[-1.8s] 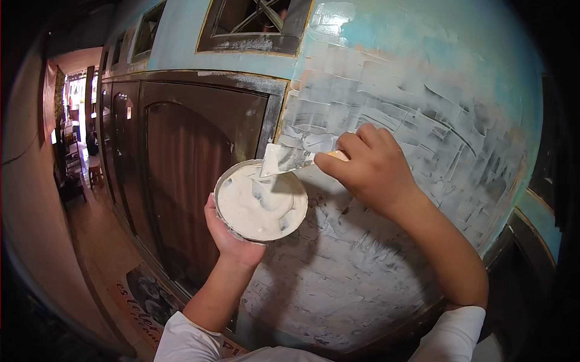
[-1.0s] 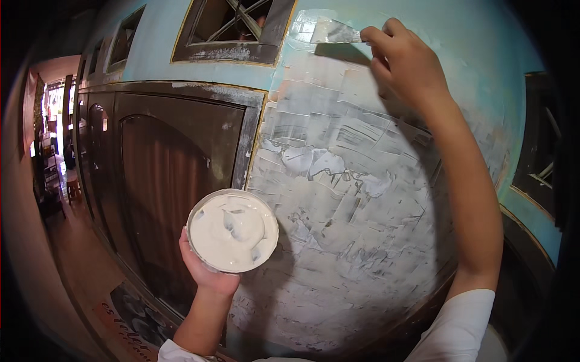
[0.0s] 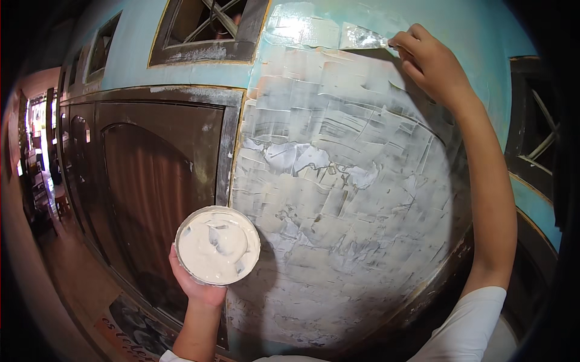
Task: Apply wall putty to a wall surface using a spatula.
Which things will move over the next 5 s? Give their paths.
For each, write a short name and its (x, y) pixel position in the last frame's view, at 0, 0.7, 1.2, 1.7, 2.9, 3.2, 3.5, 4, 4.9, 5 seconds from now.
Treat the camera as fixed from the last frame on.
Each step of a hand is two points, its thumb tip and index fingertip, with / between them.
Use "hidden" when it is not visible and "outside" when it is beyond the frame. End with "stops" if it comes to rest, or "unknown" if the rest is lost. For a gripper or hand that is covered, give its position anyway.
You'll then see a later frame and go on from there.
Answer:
round tub of white putty: (217, 245) (213, 256) (214, 258) (218, 261) (209, 273) (207, 277) (205, 276) (201, 274) (206, 277) (206, 276)
metal spatula with yellow handle: (380, 41) (371, 19) (401, 24) (406, 39) (351, 35) (375, 44) (320, 8) (329, 25) (317, 87) (319, 82)
left hand: (174, 245)/(193, 222) (172, 254)/(192, 234) (175, 255)/(194, 236) (180, 255)/(201, 238) unknown
right hand: (407, 57)/(397, 44) (402, 39)/(392, 26) (425, 37)/(414, 24) (431, 57)/(422, 44) (373, 51)/(365, 38) (395, 59)/(389, 48) (344, 24)/(345, 14) (359, 41)/(344, 26) (346, 107)/(339, 97) (344, 100)/(337, 90)

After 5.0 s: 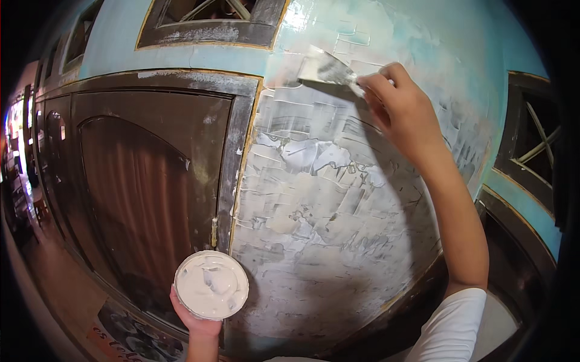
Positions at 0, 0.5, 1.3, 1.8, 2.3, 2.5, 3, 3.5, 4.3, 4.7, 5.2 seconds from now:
round tub of white putty: (211, 285) (219, 289) (224, 299) (252, 310) (288, 317) (306, 318) (298, 323) (288, 324) (288, 328) (274, 329) (269, 333)
metal spatula with yellow handle: (344, 76) (330, 109) (330, 194) (297, 308) (328, 311) (330, 312) (335, 314) (329, 318) (313, 320) (312, 321) (307, 319)
left hand: (173, 286)/(191, 265) (180, 290)/(198, 269) (189, 302)/(203, 282) (219, 306)/(233, 289) (253, 309)/(275, 294) (271, 311)/(292, 297) (266, 325)/(284, 305) (254, 321)/(274, 304) (255, 321)/(273, 308) (242, 325)/(261, 311) (237, 330)/(254, 316)
right hand: (369, 98)/(365, 87) (358, 137)/(356, 125) (348, 219)/(347, 207) (315, 311)/(308, 303) (343, 316)/(338, 308) (346, 316)/(341, 309) (351, 317)/(341, 306) (348, 327)/(339, 316) (328, 330)/(325, 322) (331, 328)/(326, 318) (317, 331)/(316, 319)

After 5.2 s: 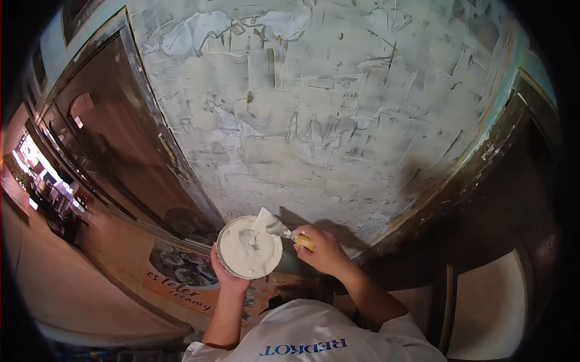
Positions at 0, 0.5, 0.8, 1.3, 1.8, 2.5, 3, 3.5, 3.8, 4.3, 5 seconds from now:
round tub of white putty: (249, 247) (253, 245) (249, 243) (232, 242) (222, 237) (212, 243) (205, 247) (202, 244) (204, 243) (201, 243) (219, 224)
metal spatula with yellow handle: (285, 232) (281, 239) (274, 240) (256, 239) (244, 190) (246, 167) (239, 184) (227, 168) (224, 149) (206, 220) (226, 211)
left hand: (214, 244)/(233, 228) (220, 244)/(238, 228) (215, 242)/(234, 225) (199, 244)/(216, 225) (189, 238)/(204, 219) unknown
right hand: (297, 248)/(295, 233) (291, 250)/(294, 238) (286, 250)/(288, 240) (278, 247)/(274, 236) (247, 214)/(253, 204) (239, 193)/(238, 190) (232, 203)/(231, 196) (233, 187)/(225, 185) (215, 176)/(223, 166) (224, 223)/(222, 214) (259, 203)/(249, 193)

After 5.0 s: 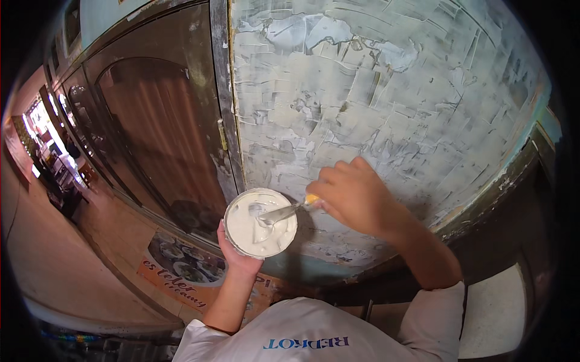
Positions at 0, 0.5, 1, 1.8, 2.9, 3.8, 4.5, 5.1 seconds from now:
round tub of white putty: (260, 223) (270, 218) (269, 219) (267, 227) (270, 231) (282, 229) (284, 222) (282, 215)
metal spatula with yellow handle: (290, 210) (328, 97) (327, 111) (372, 79) (421, 97) (402, 99) (319, 208) (336, 203)
left hand: (222, 220)/(243, 202) (231, 213)/(254, 194) (229, 216)/(251, 196) (231, 223)/(251, 205) (234, 226)/(256, 209) (247, 219)/(270, 206) (245, 213)/(270, 197) (244, 206)/(269, 190)
right hand: (324, 205)/(317, 195) (356, 90)/(356, 81) (349, 102)/(346, 94) (401, 73)/(401, 58) (457, 102)/(458, 92) (437, 106)/(439, 93) (348, 216)/(347, 203) (360, 211)/(357, 202)

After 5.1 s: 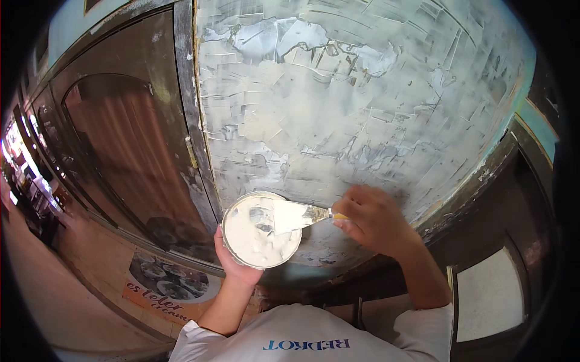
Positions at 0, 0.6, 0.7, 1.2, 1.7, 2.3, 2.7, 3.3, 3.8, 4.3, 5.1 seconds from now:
round tub of white putty: (261, 230) (260, 229) (258, 229) (257, 231) (252, 233) (247, 235) (249, 236) (259, 235) (271, 248) (273, 253) (279, 256)
metal spatula with yellow handle: (315, 214) (390, 74) (409, 75) (384, 69) (347, 59) (352, 51) (408, 64) (432, 141) (305, 255) (312, 253) (312, 262)
left hand: (221, 225)/(245, 205) (220, 225)/(242, 205) (217, 226)/(240, 207) (217, 226)/(240, 207) (214, 229)/(235, 210) (208, 232)/(231, 213) (211, 230)/(233, 213) (220, 229)/(242, 211) (232, 243)/(256, 225) (233, 253)/(256, 232) (241, 257)/(262, 235)
right hand: (341, 220)/(338, 211) (433, 84)/(418, 75) (448, 88)/(435, 77) (426, 82)/(414, 71) (395, 65)/(380, 60) (396, 58)/(383, 53) (441, 89)/(434, 72) (446, 166)/(450, 152) (319, 263)/(316, 251) (327, 258)/(328, 247) (329, 267)/(327, 256)

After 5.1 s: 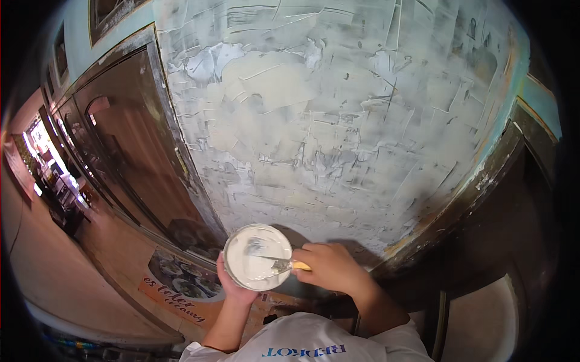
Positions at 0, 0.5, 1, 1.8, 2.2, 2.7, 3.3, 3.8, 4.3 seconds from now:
round tub of white putty: (257, 257) (256, 255) (257, 248) (267, 243) (262, 243) stops
metal spatula with yellow handle: (282, 265) (287, 246) (309, 225) (368, 139) (431, 153) (438, 159) (378, 182) (417, 119) (376, 159)
left hand: (221, 253)/(243, 236) (218, 250)/(239, 233) (218, 243)/(241, 225) (230, 232)/(254, 219) stops
right hand: (299, 273)/(299, 262) (306, 257)/(305, 247) (331, 236)/(328, 225) (395, 159)/(395, 143) (447, 172)/(451, 155) (453, 180)/(459, 164) (406, 191)/(411, 179) (448, 115)/(466, 95) (398, 154)/(412, 136)

